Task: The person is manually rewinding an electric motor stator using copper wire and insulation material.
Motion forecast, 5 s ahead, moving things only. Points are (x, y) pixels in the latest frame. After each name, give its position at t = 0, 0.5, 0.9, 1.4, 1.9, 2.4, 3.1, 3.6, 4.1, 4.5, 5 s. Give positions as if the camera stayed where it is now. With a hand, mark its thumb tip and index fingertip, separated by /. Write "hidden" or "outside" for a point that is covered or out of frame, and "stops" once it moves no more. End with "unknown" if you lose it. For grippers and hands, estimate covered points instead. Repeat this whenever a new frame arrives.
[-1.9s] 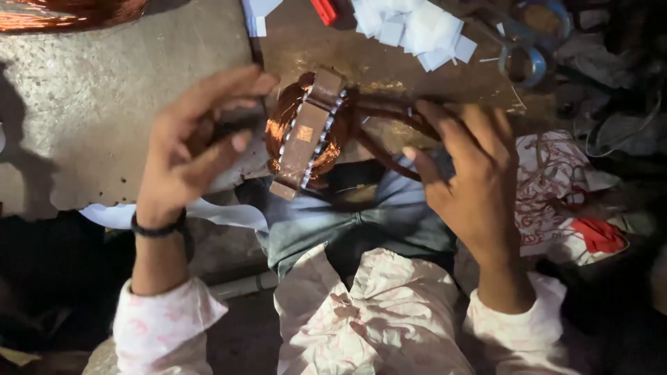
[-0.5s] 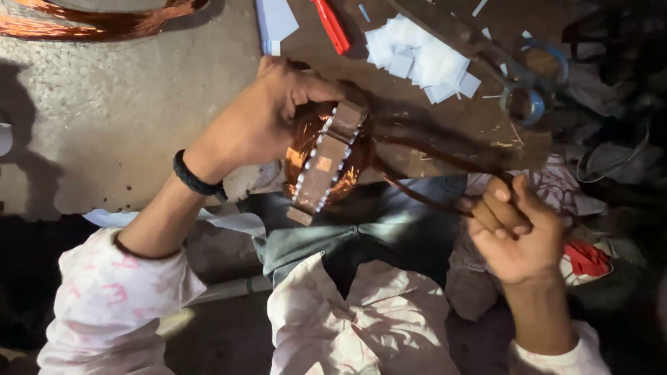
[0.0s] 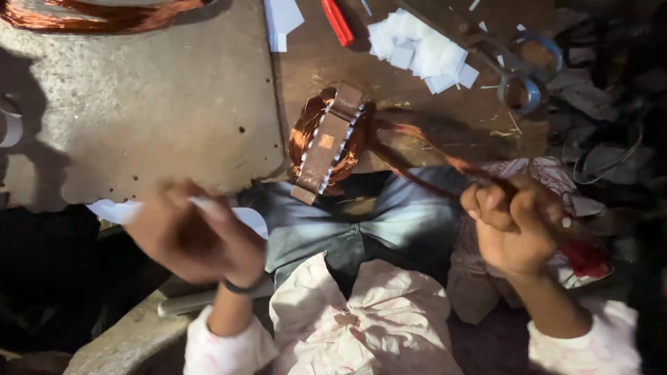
motor stator with copper windings: (327, 143) (327, 143) (335, 139) (338, 132) (337, 131) (337, 131) (337, 131) (337, 131) (337, 131) (337, 131) (354, 146)
loose copper wire coil: (422, 158) (421, 182) (423, 178) (420, 170) (422, 159) (431, 157) (405, 150) (405, 131) (406, 142) (413, 141) (403, 133)
left hand: (207, 197)/(177, 188) (270, 191)/(217, 140) (305, 151)/(252, 95) (329, 165)/(280, 76) (271, 132)/(240, 68) (271, 115)/(284, 62) (424, 208)/(419, 166) (398, 173)/(415, 156) (404, 184)/(406, 182) (425, 260)/(382, 206) (329, 192)/(289, 139)
right hand: (537, 194)/(509, 213) (442, 247)/(448, 227) (447, 239)/(451, 223) (443, 224)/(446, 221) (427, 212)/(458, 207) (435, 210)/(460, 207) (429, 165)/(455, 187) (402, 136)/(418, 115) (404, 159)/(396, 94) (396, 154)/(407, 71) (397, 135)/(398, 68)

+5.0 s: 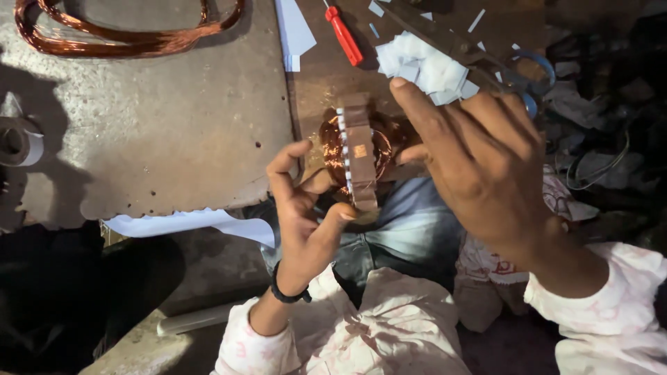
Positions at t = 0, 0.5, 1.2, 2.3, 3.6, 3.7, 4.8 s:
motor stator with copper windings: (359, 152) (358, 150) (359, 142) (356, 138) (359, 132) (362, 132) (367, 135)
left hand: (332, 197)/(292, 147) (336, 182)/(354, 181) (333, 178)/(356, 174) (307, 151)/(322, 132) (307, 139)/(315, 133) (309, 146)/(322, 132) (316, 140)/(328, 128)
right hand: (397, 142)/(400, 80) (397, 133)/(378, 106) (409, 159)/(397, 139) (386, 145)/(379, 134) (377, 159)/(382, 152) (376, 160)/(383, 152) (378, 154)/(382, 148)

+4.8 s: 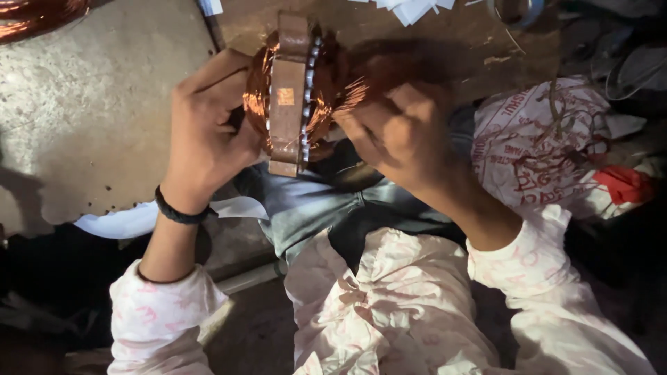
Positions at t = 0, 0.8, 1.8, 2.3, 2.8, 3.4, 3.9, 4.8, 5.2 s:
motor stator with copper windings: (289, 96) (286, 93) (291, 101) (293, 100) (298, 99) (276, 111) (301, 112) (273, 104) (288, 109)
loose copper wire coil: (370, 83) (368, 87) (378, 93) (373, 88) (374, 74) (366, 75) (381, 70) (363, 77) (368, 77)
left hand: (258, 107)/(267, 89) (247, 106)/(258, 87) (261, 118)/(260, 107) (251, 130)/(248, 120) (265, 108)/(271, 90) (254, 143)/(261, 122) (261, 117)/(270, 100) (271, 133)/(272, 91) (262, 111)/(269, 92)
right hand: (340, 109)/(343, 100) (345, 117)/(349, 106) (348, 118)/(345, 112) (347, 121)/(344, 105) (349, 113)/(349, 109) (350, 123)/(344, 112) (350, 104)/(352, 99) (343, 110)/(339, 101) (348, 110)/(347, 97)

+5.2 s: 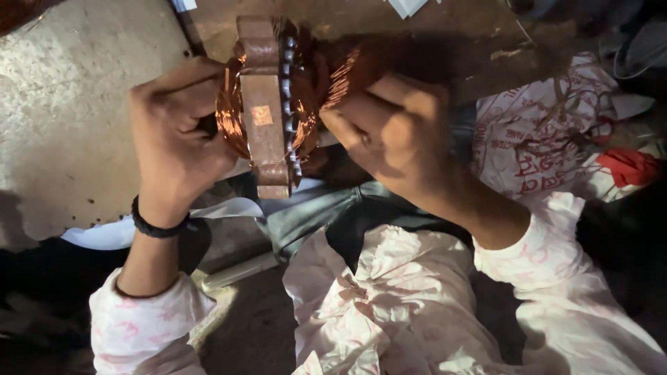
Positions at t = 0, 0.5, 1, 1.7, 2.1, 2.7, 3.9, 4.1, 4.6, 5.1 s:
motor stator with copper windings: (265, 110) (242, 110) (269, 97) (279, 102) (272, 97) (277, 99) (276, 93) (278, 97) (276, 97) (270, 100)
loose copper wire coil: (349, 73) (345, 78) (342, 56) (371, 49) (363, 66) (356, 75) (371, 62) stops
small white insulation paper piece: hidden hidden hidden hidden hidden hidden hidden (405, 67) (405, 105) (359, 136)
left hand: (237, 114)/(242, 93) (260, 134)/(244, 105) (235, 149)/(222, 144) (226, 120)/(230, 105) (225, 139)/(214, 139) (226, 136)/(221, 134) (281, 194)/(224, 149) (283, 171)/(236, 129) (277, 173)/(231, 118) (273, 170)/(234, 114)
right hand: (329, 110)/(326, 97) (325, 109)/(322, 100) (335, 80)/(325, 73) (358, 92)/(370, 68) (357, 96)/(357, 94) (324, 91)/(319, 78) (400, 72)/outside (414, 99)/(405, 78) (430, 108)/(402, 83) (326, 114)/(321, 106)

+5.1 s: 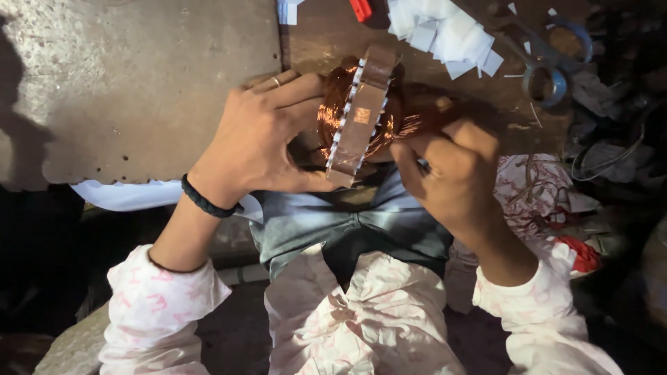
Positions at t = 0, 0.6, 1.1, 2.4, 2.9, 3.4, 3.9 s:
motor stator with copper windings: (361, 116) (365, 116) (365, 117) (349, 115) (351, 112) (373, 116) (383, 99)
loose copper wire coil: (427, 112) (427, 112) (427, 112) (426, 114) (425, 113) (390, 187) (390, 187)
left hand: (341, 174)/(324, 118) (341, 179)/(323, 117) (341, 178)/(326, 113) (332, 182)/(313, 114) (339, 178)/(324, 106) (326, 136)/(334, 115) (333, 104)/(356, 108)
right hand: (399, 140)/(401, 133) (397, 154)/(424, 170) (398, 149)/(435, 160) (388, 140)/(386, 129) (383, 139)/(385, 127) (350, 184)/(354, 150) (457, 109)/(476, 72)

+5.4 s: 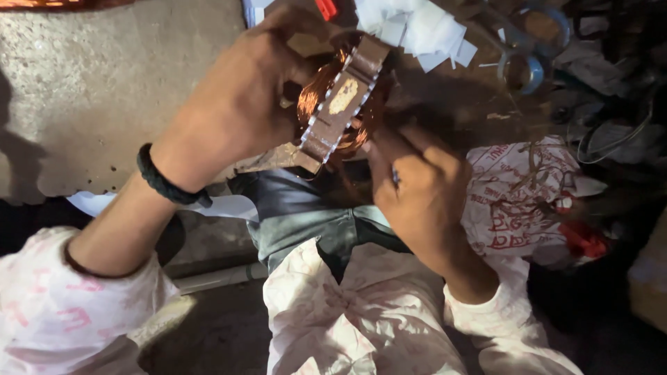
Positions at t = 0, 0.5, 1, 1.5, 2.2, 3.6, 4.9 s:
left hand: (310, 113)/(329, 92) (307, 118)/(322, 92) (320, 123)/(311, 101) (311, 129)/(318, 99) (297, 117)/(304, 91) (309, 129)/(321, 96) (309, 116)/(310, 94)
right hand: (370, 154)/(380, 151) (367, 150)/(381, 149) (369, 141)/(375, 120) (366, 151)/(376, 146) (367, 141)/(367, 128) (373, 142)/(373, 132) (378, 143)/(375, 122)

